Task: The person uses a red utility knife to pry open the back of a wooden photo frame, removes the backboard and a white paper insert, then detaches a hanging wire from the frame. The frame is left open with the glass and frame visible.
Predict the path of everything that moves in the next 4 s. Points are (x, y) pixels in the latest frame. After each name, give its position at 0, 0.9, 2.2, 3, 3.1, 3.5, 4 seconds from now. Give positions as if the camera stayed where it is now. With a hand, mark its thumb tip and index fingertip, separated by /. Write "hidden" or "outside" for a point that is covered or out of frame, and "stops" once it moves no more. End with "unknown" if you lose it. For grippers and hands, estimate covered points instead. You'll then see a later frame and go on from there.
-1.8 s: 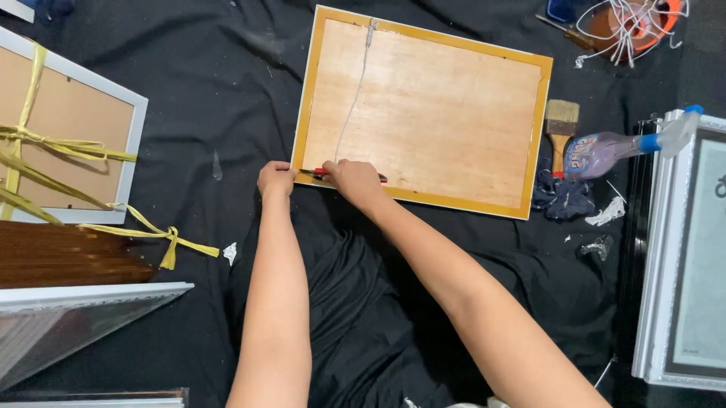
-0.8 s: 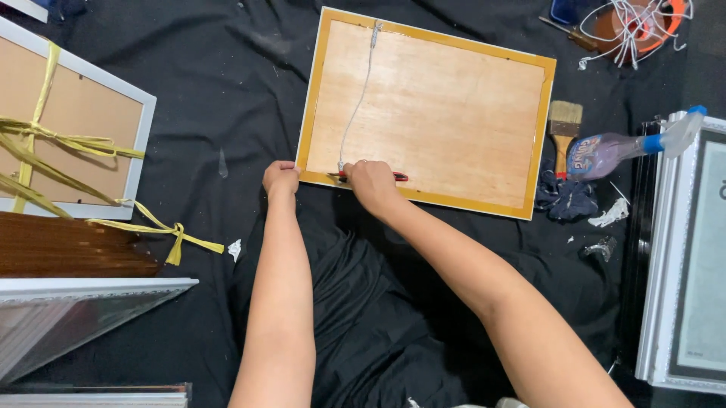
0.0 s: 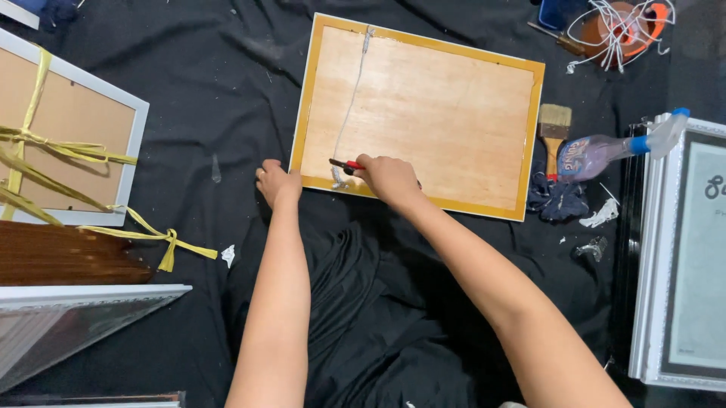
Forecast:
red utility knife: (370, 171) (382, 181) (430, 188) (450, 190) (455, 193) (463, 196) (489, 200)
left hand: (291, 172)/(278, 168) (337, 169)/(328, 175) stops
right hand: (358, 175)/(362, 167) (369, 184)/(368, 177) (416, 194)/(416, 186) (433, 197)/(437, 190) (440, 198)/(443, 191) (449, 201)/(450, 194) (476, 205)/(474, 196)

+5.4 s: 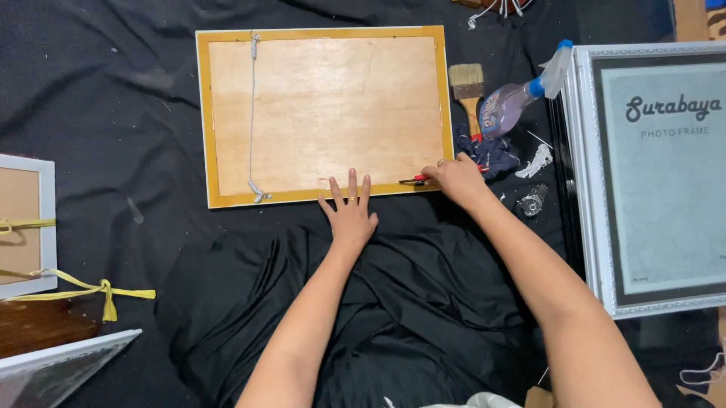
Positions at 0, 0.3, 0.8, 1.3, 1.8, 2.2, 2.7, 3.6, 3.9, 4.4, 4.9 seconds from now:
red utility knife: (440, 176) (459, 174) (478, 170) (485, 168) (394, 175) (257, 131) (221, 82) (216, 81) (214, 86) (212, 101) (212, 117)
left hand: (372, 216)/(368, 177) (373, 212)/(366, 176) (372, 212)/(366, 176) (374, 214)/(365, 177) (210, 170)/(209, 162) (218, 189)/(209, 177) (205, 188)/(206, 170) (192, 186)/(199, 168) stops
right hand: (426, 182)/(426, 176) (444, 180)/(444, 173) (462, 178)/(464, 171) (467, 175)/(470, 170) (380, 167)/(381, 168) (247, 122)/(253, 112) (215, 72)/(221, 54) (200, 72)/(210, 47) (201, 80)/(208, 55) (199, 95)/(205, 71) (200, 113)/(206, 89)

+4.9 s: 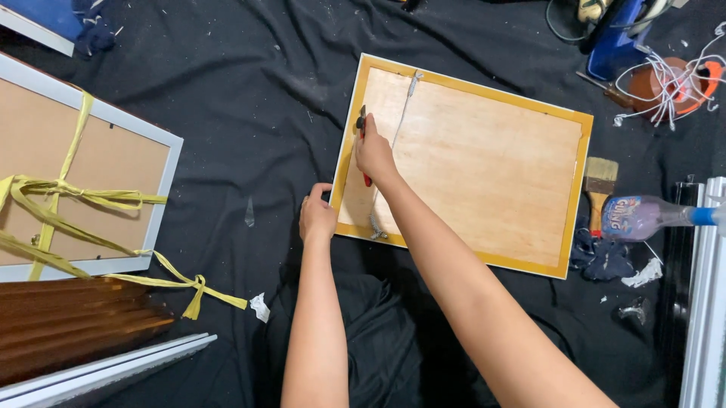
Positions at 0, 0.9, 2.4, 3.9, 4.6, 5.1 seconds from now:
red utility knife: (364, 146) (358, 180) (348, 221) (418, 111) (416, 71) (426, 71)
left hand: (324, 209)/(332, 189) (326, 208)/(334, 190) (328, 211)/(335, 191) (371, 196)/(337, 164) (382, 200)/(357, 162) (379, 200)/(354, 162)
right hand: (357, 140)/(366, 116) (351, 175)/(361, 149) (342, 228)/(355, 193) (411, 114)/(410, 107) (412, 69)/(404, 69) (428, 71)/(417, 72)

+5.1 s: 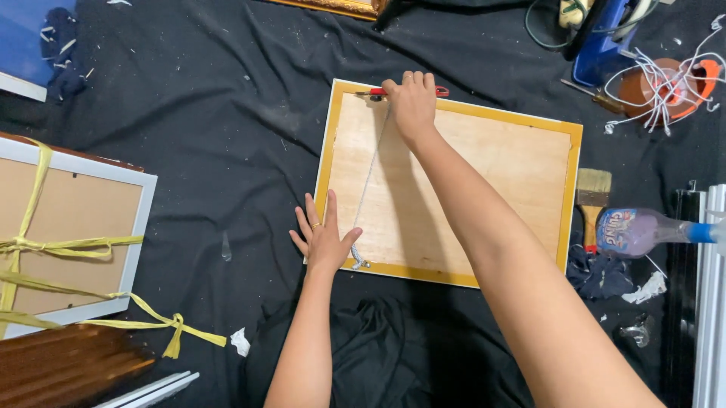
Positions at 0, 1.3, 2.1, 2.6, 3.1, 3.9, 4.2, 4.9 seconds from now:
red utility knife: (400, 92) (433, 97) (439, 105) (450, 105) (454, 107) (486, 115) (501, 117) (542, 127)
right hand: (403, 92)/(391, 94) (422, 97)/(422, 91) (427, 107)/(426, 100) (441, 107)/(436, 101) (448, 110)/(441, 103) (479, 116)/(475, 112) (495, 116)/(489, 113) (534, 127)/(529, 124)

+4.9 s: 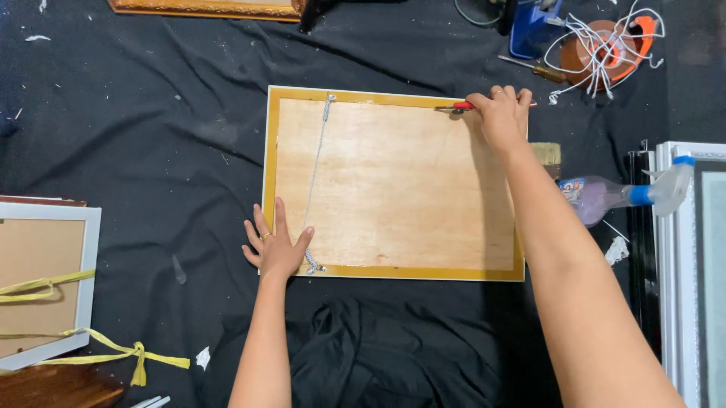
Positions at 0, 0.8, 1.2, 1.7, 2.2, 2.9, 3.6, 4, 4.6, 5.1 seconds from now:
red utility knife: (483, 105) (522, 109) (533, 116) (529, 112) (555, 115) (562, 115) (529, 269) (532, 274) (527, 266) (524, 264)
left hand: (309, 227)/(277, 199) (311, 228)/(278, 200) (312, 228)/(278, 200) (313, 227)/(279, 199) (312, 226)/(278, 198) (314, 227)/(281, 199) (418, 268)/(408, 233) (457, 276)/(447, 236) stops
right hand: (475, 107)/(470, 104) (514, 104)/(510, 106) (522, 116)/(520, 111) (520, 110)/(515, 108) (544, 113)/(542, 108) (548, 115)/(558, 113) (524, 260)/(528, 253) (530, 268)/(532, 260) (525, 258)/(526, 251) (524, 257)/(524, 251)

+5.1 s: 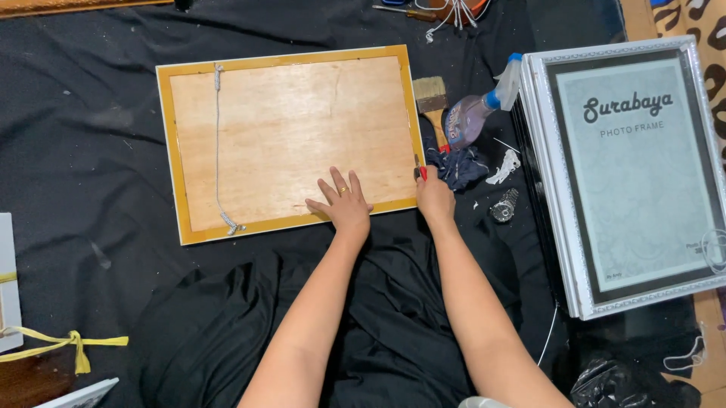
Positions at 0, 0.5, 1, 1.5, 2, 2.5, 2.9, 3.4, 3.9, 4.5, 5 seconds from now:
red utility knife: (425, 185) (437, 180) (424, 185) (435, 181) (444, 182) (444, 182) (444, 190) (448, 190) (442, 194) (471, 193) (314, 218)
left hand: (369, 207)/(350, 175) (368, 206)/(358, 168) (367, 191)/(371, 169) (388, 180)/(398, 157) (395, 171)/(417, 148) (396, 167)/(424, 150) (398, 164)/(426, 148) (407, 199)/(415, 148) (334, 227)/(330, 217) (314, 224)/(306, 217) (257, 234)/(261, 220)
right hand: (422, 177)/(425, 174) (434, 171)/(432, 167) (421, 178)/(428, 173) (433, 160)/(429, 173) (434, 157)/(428, 174) (434, 156)/(428, 176) (430, 160)/(429, 180) (427, 167)/(430, 185) (417, 168)/(428, 198) (436, 169)/(458, 175) (296, 221)/(299, 213)

